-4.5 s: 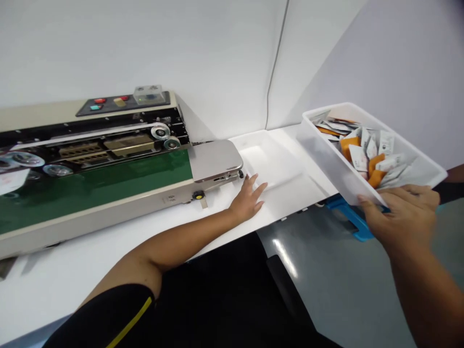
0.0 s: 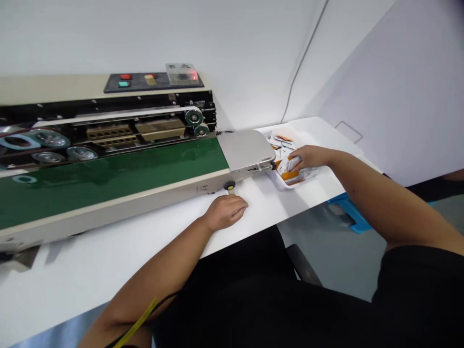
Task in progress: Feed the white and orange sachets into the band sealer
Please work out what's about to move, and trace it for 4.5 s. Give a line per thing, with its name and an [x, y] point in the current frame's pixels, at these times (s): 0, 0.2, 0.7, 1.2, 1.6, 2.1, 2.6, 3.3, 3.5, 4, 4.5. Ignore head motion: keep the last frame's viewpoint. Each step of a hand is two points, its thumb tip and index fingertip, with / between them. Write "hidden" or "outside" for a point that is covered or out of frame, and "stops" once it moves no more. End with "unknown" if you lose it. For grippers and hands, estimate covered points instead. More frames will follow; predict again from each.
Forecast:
bunch of white and orange sachets: [291, 162] [294, 159] [311, 126] [239, 247] [191, 255] [182, 258] [180, 252] [164, 280] [164, 280] [164, 280] [161, 242]
white sachet: hidden hidden hidden hidden hidden hidden hidden [183, 256] [198, 218] [201, 138] hidden
left hand: [244, 209]/[248, 210] [243, 208]/[248, 209] [244, 208]/[249, 208] [211, 253]/[167, 253] [192, 247]/[191, 224] [186, 240]/[188, 223] [193, 244]/[190, 223] [178, 249]/[180, 245] [174, 247]/[167, 234] [179, 245]/[172, 226] [151, 250]/[154, 243]
right hand: [295, 170]/[288, 161] [296, 165]/[294, 160] [310, 132]/[316, 129] [245, 217]/[235, 218] [208, 228]/[199, 223] [202, 236]/[193, 226] [204, 231]/[187, 233] [194, 241]/[188, 237] [209, 195]/[206, 194] [208, 125]/[213, 133] [177, 242]/[169, 225]

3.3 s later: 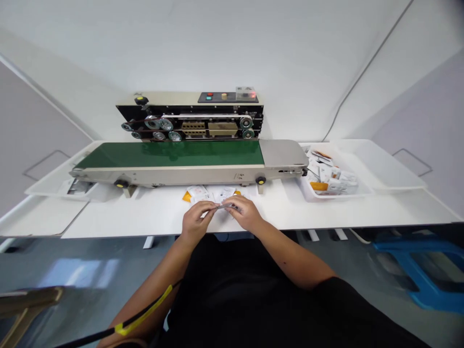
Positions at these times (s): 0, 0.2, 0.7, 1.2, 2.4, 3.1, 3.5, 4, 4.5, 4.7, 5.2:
bunch of white and orange sachets: [214, 197] [214, 197] [214, 197] [209, 194] [225, 199] [212, 197] [217, 194] [231, 197] stops
white sachet: [220, 206] [240, 175] [249, 133] [131, 136] [131, 136] [131, 136] [131, 136] hidden hidden hidden hidden
white sachet: hidden hidden hidden [200, 198] [253, 132] [213, 130] stops
white sachet: hidden hidden hidden hidden hidden hidden [202, 202] [201, 197] [200, 187] [241, 139] [242, 137]
orange sachet: [187, 197] [187, 197] [187, 197] [187, 197] [187, 197] [189, 190] [193, 191] [195, 206] [188, 201] [187, 207] [185, 201]
left hand: [213, 209]/[215, 208] [210, 208]/[208, 197] [211, 213]/[210, 198] [195, 206]/[197, 204] [204, 208]/[202, 195] [204, 209]/[208, 198] [205, 207]/[207, 198] [193, 203]/[192, 204] [196, 211]/[195, 206] [195, 210]/[197, 205] [198, 219]/[199, 209]
right hand: [225, 208]/[221, 205] [245, 175]/[242, 176] [255, 127]/[257, 134] [213, 205]/[211, 192] [262, 138]/[259, 133] [206, 208]/[200, 191] [212, 200]/[202, 198] [208, 196]/[202, 194] [206, 188]/[208, 188] [247, 142]/[247, 141] [261, 133]/[261, 130]

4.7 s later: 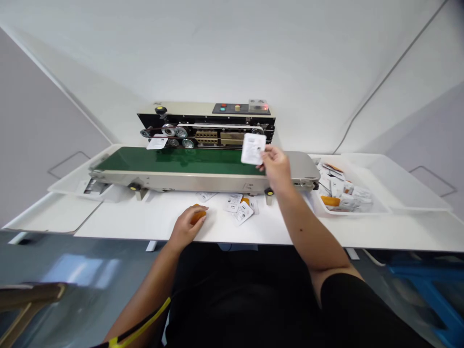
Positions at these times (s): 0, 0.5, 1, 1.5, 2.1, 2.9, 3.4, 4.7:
orange sachet: [198, 215] [196, 208] [210, 203] [224, 198] [246, 168] [268, 142] [241, 145] [241, 145]
white sachet: hidden hidden hidden [220, 190] [197, 193] [197, 198] [198, 201] [254, 143]
left hand: [204, 217]/[205, 211] [206, 226]/[207, 216] [199, 230]/[207, 220] [214, 192]/[209, 191] [193, 192]/[189, 194] [197, 198]/[195, 198] [200, 200]/[198, 202] [212, 204]/[211, 196]
right hand: [260, 152]/[259, 151] [274, 145]/[273, 141] [224, 218]/[217, 204] [231, 197]/[230, 197] [253, 176]/[256, 168] [273, 149]/[273, 144] [256, 162]/[259, 152] [264, 146]/[265, 144]

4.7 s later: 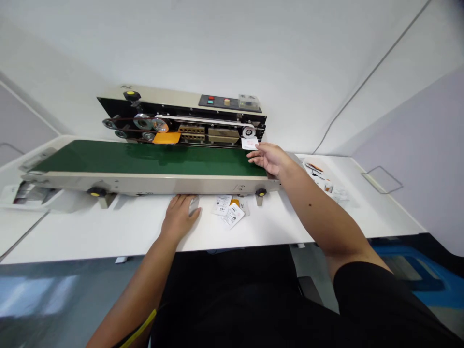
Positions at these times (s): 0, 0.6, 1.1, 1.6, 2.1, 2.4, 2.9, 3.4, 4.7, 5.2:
white sachet: [250, 143] [131, 137] [131, 137] [131, 137] [131, 137] [131, 137] [131, 137] hidden hidden hidden
white sachet: [194, 204] [195, 205] [218, 210] [254, 164] [257, 143] [254, 143] [231, 145] stops
white sachet: hidden hidden hidden [230, 220] [230, 220] [230, 220] [230, 220] [230, 221] [225, 217] [255, 167]
left hand: [198, 208]/[196, 199] [186, 208]/[188, 207] [211, 219]/[207, 217] [213, 219]/[213, 211] [213, 220]/[214, 213] [213, 220]/[215, 214] [214, 220]/[215, 216] [216, 222]/[217, 216] [220, 224]/[219, 210] [220, 226]/[220, 210]
right hand: [256, 146]/[256, 143] [226, 213]/[219, 210] [220, 215]/[219, 215] [259, 171]/[259, 170] [268, 143]/[264, 142] [264, 144]/[258, 141] [266, 155]/[258, 150] [238, 214]/[229, 213] [230, 218]/[222, 207] [260, 173]/[260, 167]

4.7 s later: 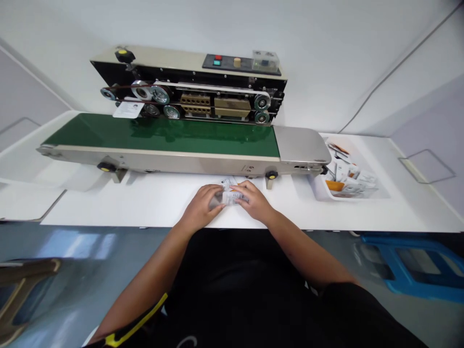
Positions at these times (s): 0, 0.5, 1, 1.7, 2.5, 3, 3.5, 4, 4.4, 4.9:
white sachet: [231, 197] [266, 145] [278, 115] [265, 117] [235, 117] stops
white sachet: hidden [229, 184] [229, 184] [229, 184] [223, 196] [225, 193] [209, 191] [227, 192] [279, 118] [253, 117]
orange sachet: [235, 188] [235, 188] [235, 188] [235, 188] [231, 197] [235, 194] [238, 187] stops
left hand: [225, 204]/[225, 191] [225, 206]/[226, 190] [224, 205]/[226, 193] [225, 205]/[226, 194] [224, 204]/[226, 187] [219, 198]/[223, 194] [204, 192]/[202, 190] [212, 201]/[210, 195] [214, 201]/[215, 193] [216, 201]/[217, 193]
right hand: [235, 199]/[227, 188] [271, 151]/[271, 145] [286, 116]/[281, 118] [280, 122]/[278, 127] [227, 208]/[222, 190] [232, 203]/[226, 189] [226, 204]/[222, 192] [233, 199]/[229, 191] [283, 124]/[284, 118] [265, 152]/[261, 144]

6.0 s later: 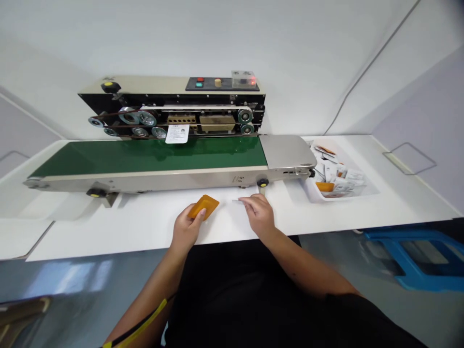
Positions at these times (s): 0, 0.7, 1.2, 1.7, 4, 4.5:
white sachet: [240, 200] [258, 136] [257, 133] [126, 124] stops
orange sachet: [204, 208] [203, 209] [204, 211] [201, 209] [195, 132] [195, 132]
left hand: [204, 208]/[204, 209] [204, 210]/[204, 212] [204, 211]/[206, 213] [201, 211]/[202, 214] [211, 215]/[212, 215] [210, 215]/[211, 216]
right hand: [246, 202]/[238, 201] [265, 127]/[267, 126] [273, 134]/[270, 138] [231, 177]/[228, 174] [309, 155]/[318, 145] unknown

